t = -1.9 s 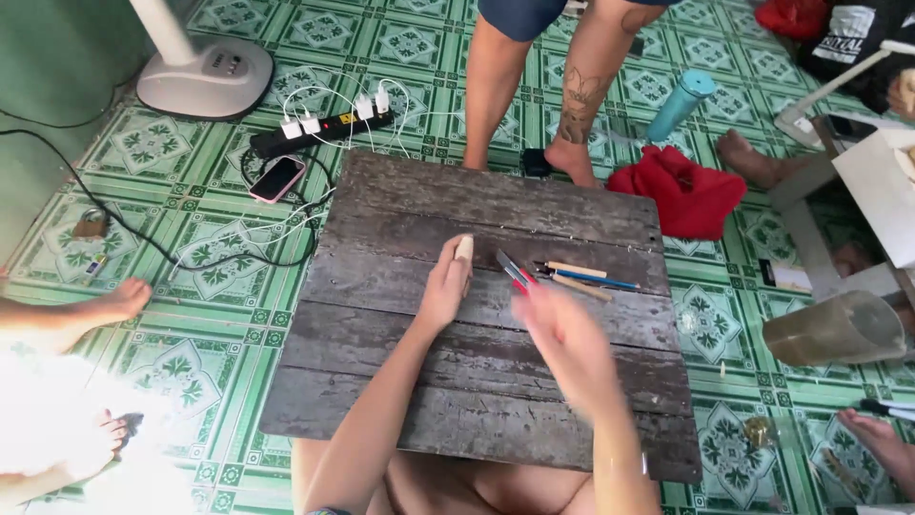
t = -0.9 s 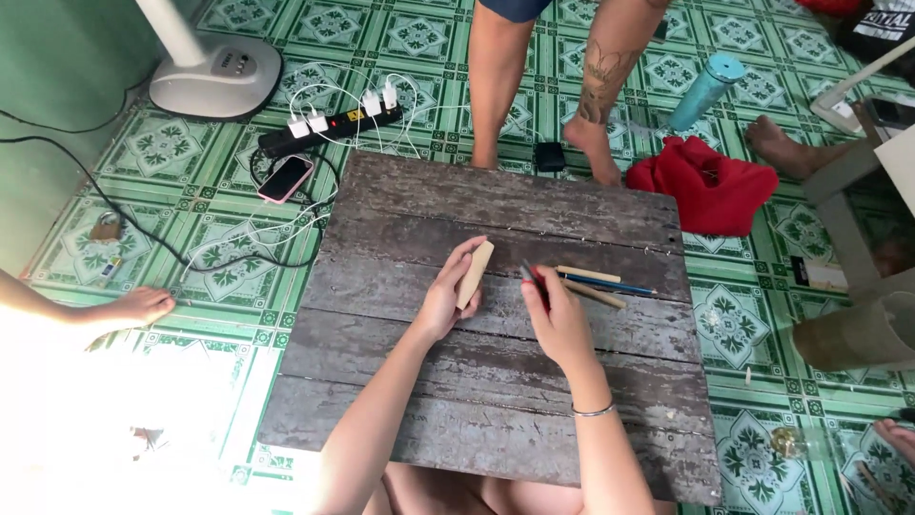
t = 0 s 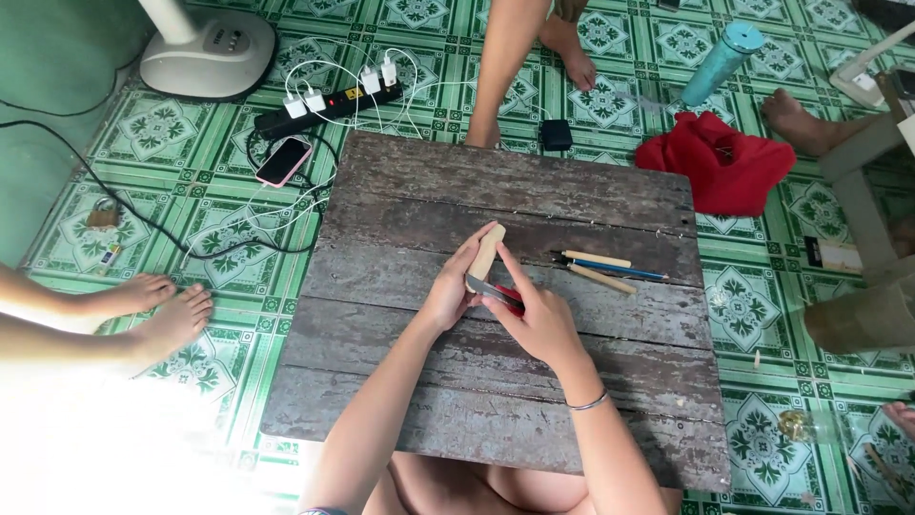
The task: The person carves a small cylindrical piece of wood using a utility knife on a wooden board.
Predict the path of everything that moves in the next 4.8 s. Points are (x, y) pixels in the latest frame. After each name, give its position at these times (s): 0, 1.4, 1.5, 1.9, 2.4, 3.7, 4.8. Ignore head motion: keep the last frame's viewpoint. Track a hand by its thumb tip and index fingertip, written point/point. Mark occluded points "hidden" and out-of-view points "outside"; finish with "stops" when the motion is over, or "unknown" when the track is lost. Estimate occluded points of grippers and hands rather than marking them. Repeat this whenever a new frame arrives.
red utility knife: (506, 296) (507, 293) (527, 267) (504, 300) (504, 298) (509, 294) (523, 294)
right hand: (492, 300)/(502, 244) (493, 289)/(505, 271) (510, 274)/(523, 254) (484, 308)/(509, 307) (482, 303)/(513, 301) (485, 301)/(515, 294) (574, 287)/(572, 217)

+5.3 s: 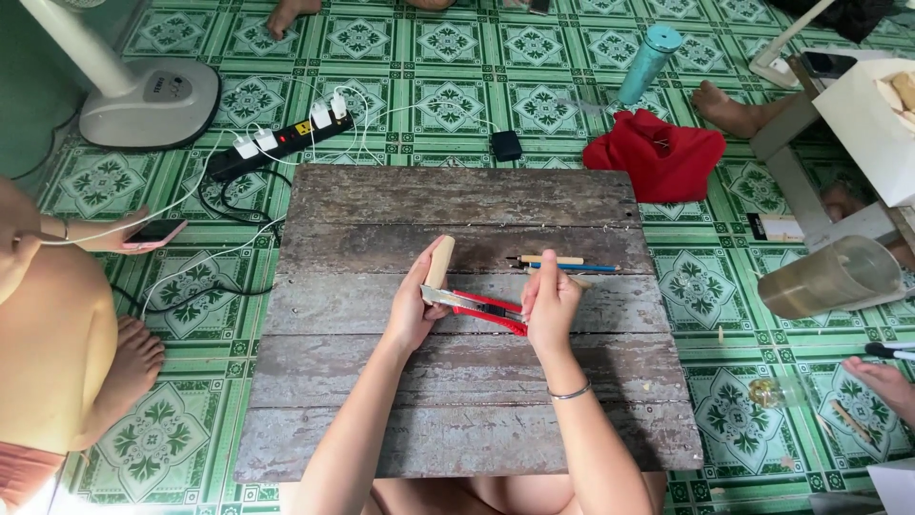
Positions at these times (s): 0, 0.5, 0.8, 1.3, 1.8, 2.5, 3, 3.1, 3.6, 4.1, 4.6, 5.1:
small pale cylindrical piece of wood: (437, 267) (438, 268) (436, 266) (436, 272) (437, 270) (437, 271) (439, 272) (441, 272) (460, 291) (455, 285) (444, 280) (446, 276)
red utility knife: (479, 306) (477, 306) (473, 304) (470, 306) (469, 306) (469, 308) (473, 304) (474, 304) (543, 266) (507, 279) (519, 268) (511, 281)
left hand: (426, 256)/(443, 235) (425, 255)/(443, 236) (423, 255)/(441, 235) (425, 258)/(440, 233) (424, 255)/(438, 232) (422, 256)/(434, 233) (425, 257)/(438, 234) (427, 258)/(440, 234) (446, 268)/(466, 248) (444, 270)/(461, 257) (431, 266)/(456, 256) (435, 264)/(446, 243)
right hand: (554, 254)/(530, 297) (502, 278)/(488, 256) (460, 320)/(472, 264) (456, 320)/(461, 298) (448, 321)/(485, 305) (448, 321)/(483, 305) (451, 315)/(486, 300) (452, 317)/(487, 301) (531, 263)/(541, 272) (490, 284)/(507, 280) (501, 273)/(518, 275) (490, 283)/(510, 287)

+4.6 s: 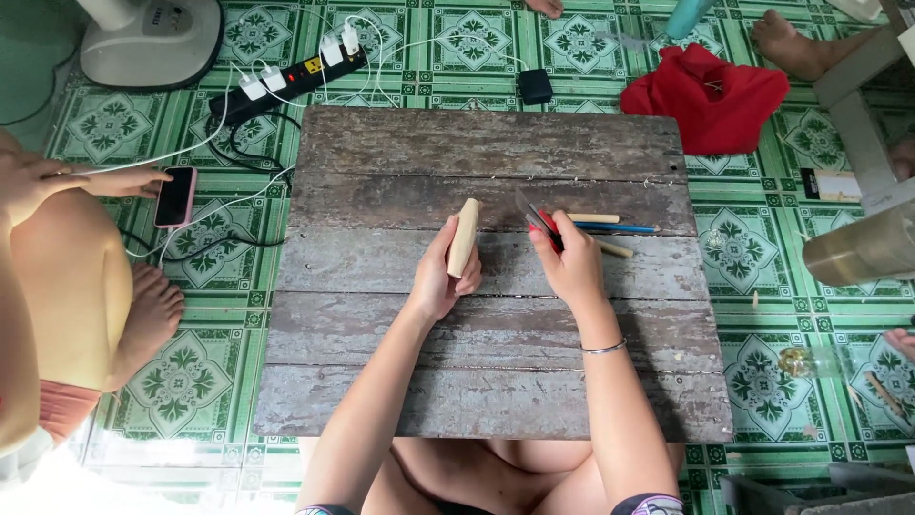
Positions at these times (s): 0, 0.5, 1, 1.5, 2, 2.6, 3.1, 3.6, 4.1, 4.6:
red utility knife: (545, 226) (536, 239) (536, 246) (515, 257) (490, 273) (491, 272) (491, 270) (493, 269) stops
left hand: (450, 221)/(477, 211) (453, 219)/(466, 197) (448, 216)/(482, 208) (454, 223)/(470, 201) (446, 217)/(465, 198) (447, 218)/(465, 198) (446, 218)/(465, 197) (450, 217)/(469, 197) (455, 205)/(491, 232) (452, 210)/(482, 220)
right hand: (525, 231)/(543, 233) (513, 242)/(534, 246) (500, 251)/(533, 253) (489, 266)/(512, 263) (469, 283)/(501, 278) (468, 280)/(502, 273) (467, 281)/(505, 269) (468, 281)/(506, 264) (476, 279)/(510, 255) (477, 276)/(510, 257)

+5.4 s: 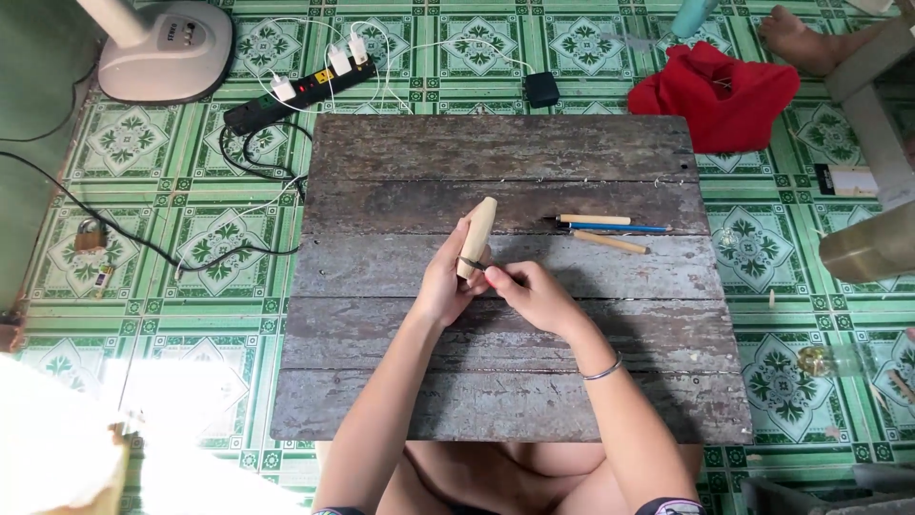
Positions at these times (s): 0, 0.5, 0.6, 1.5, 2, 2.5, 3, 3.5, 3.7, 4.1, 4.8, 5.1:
red utility knife: (500, 275) (531, 262) (524, 264) (520, 255) (534, 256) (520, 263) (534, 251) (519, 262) (520, 260) (525, 258) (572, 243) (532, 254)
left hand: (462, 222)/(488, 207) (477, 223)/(488, 203) (479, 226)/(486, 201) (478, 219)/(498, 232) (472, 223)/(493, 209) (482, 229)/(495, 215) (468, 220)/(500, 209) (479, 226)/(496, 213) (477, 225)/(499, 219) (481, 228)/(503, 221) (449, 213)/(481, 206) (469, 226)/(483, 207)
right hand: (487, 267)/(515, 302) (490, 273)/(502, 246) (489, 272)/(493, 254) (487, 267)/(489, 261) (490, 269)/(497, 247) (483, 272)/(489, 267) (496, 255)/(496, 252) (481, 273)/(486, 266) (478, 273)/(482, 270) (484, 269)/(489, 265) (545, 240)/(553, 232) (527, 262)/(521, 241)

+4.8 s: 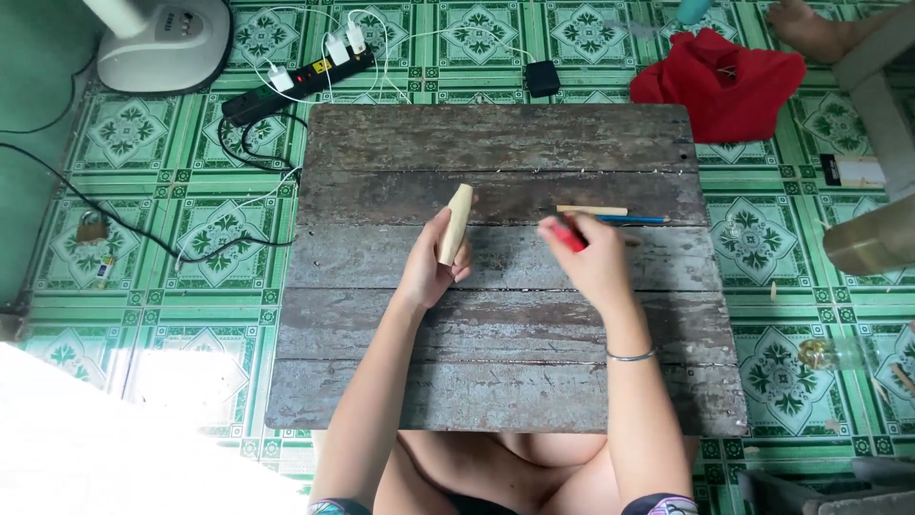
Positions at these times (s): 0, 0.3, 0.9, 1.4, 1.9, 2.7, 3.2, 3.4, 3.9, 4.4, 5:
small pale cylindrical piece of wood: (456, 225) (468, 230) (465, 222) (469, 223) (471, 223) (479, 227) (465, 225) stops
red utility knife: (569, 233) (529, 245) (502, 247) (493, 258) (498, 256) (506, 254) stops
left hand: (444, 203)/(477, 196) (465, 216)/(479, 197) (451, 208)/(481, 209) (453, 211)/(478, 205) (460, 215)/(485, 219) (461, 211)/(479, 248) (451, 207)/(465, 238) stops
right hand: (542, 230)/(550, 222) (524, 252)/(518, 231) (489, 256)/(502, 244) (476, 269)/(505, 257) (477, 265)/(510, 250) (486, 265)/(520, 246) (532, 280)/(561, 173) (533, 271)/(589, 160) (620, 197)/(598, 191) (653, 202)/(611, 257) (583, 199)/(594, 251)

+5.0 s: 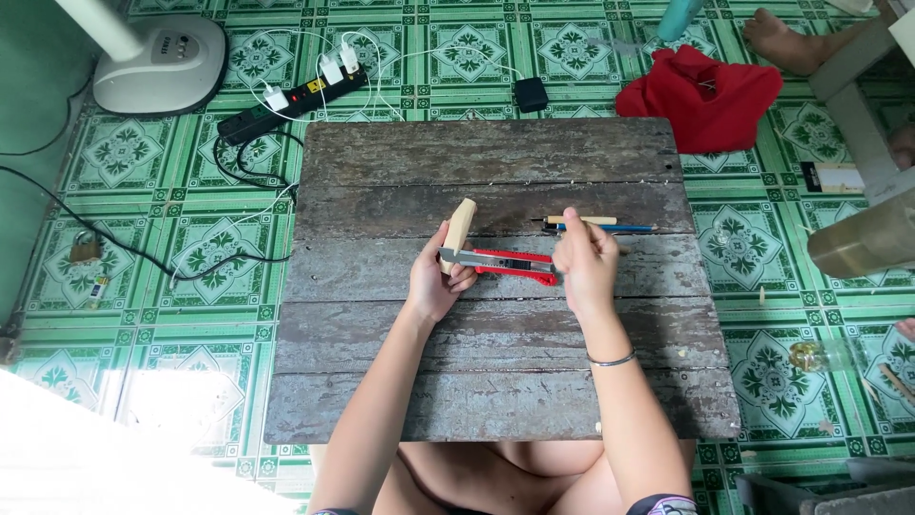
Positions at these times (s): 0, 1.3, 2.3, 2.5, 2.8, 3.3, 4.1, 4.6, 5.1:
small pale cylindrical piece of wood: (456, 235) (449, 230) (457, 235) (451, 233) (456, 236) (460, 241) (474, 239) (474, 239) (468, 244)
red utility knife: (502, 263) (489, 257) (490, 258) (490, 257) (492, 261) (492, 281) (510, 252) (510, 248) (542, 231)
left hand: (442, 218)/(457, 246) (432, 214)/(455, 234) (439, 205)/(453, 259) (436, 217)/(451, 264) (441, 217)/(451, 268) (442, 223)/(470, 242) (469, 236)/(483, 216) (468, 235)/(483, 216) (456, 225)/(484, 217)
right hand: (571, 209)/(584, 258) (483, 271)/(489, 247) (476, 279)/(510, 252) (475, 277)/(510, 251) (478, 277)/(504, 259) (490, 264)/(506, 312) (476, 271)/(484, 260) (479, 258)/(484, 258) (504, 240)/(508, 224)

